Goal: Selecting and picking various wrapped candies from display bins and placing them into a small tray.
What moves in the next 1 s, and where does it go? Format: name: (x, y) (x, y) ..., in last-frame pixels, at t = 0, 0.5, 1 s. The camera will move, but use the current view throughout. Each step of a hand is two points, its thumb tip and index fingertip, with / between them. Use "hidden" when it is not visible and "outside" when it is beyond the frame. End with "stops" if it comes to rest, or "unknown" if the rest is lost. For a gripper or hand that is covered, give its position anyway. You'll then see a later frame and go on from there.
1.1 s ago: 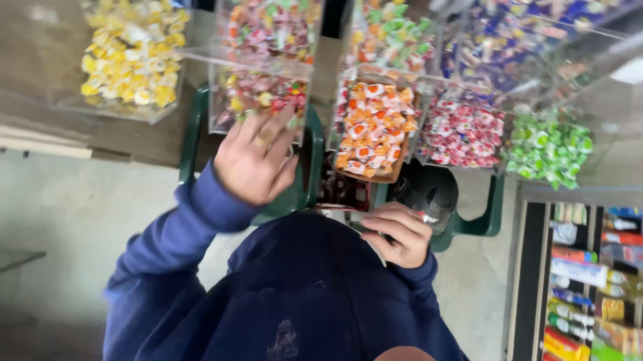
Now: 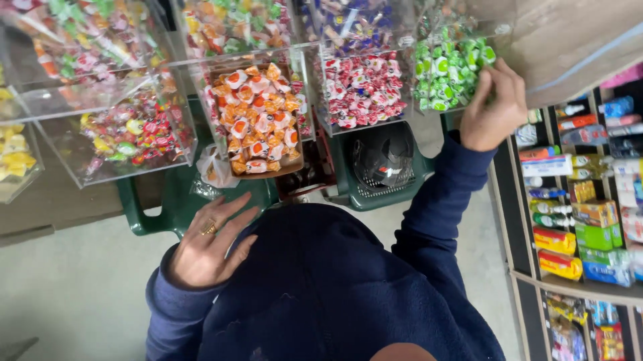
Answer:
left hand: (253, 238)/(252, 210) (122, 157)/(117, 126) (141, 98)/(118, 77)
right hand: (488, 71)/(490, 67) (420, 123)/(418, 116) (402, 151)/(404, 139)

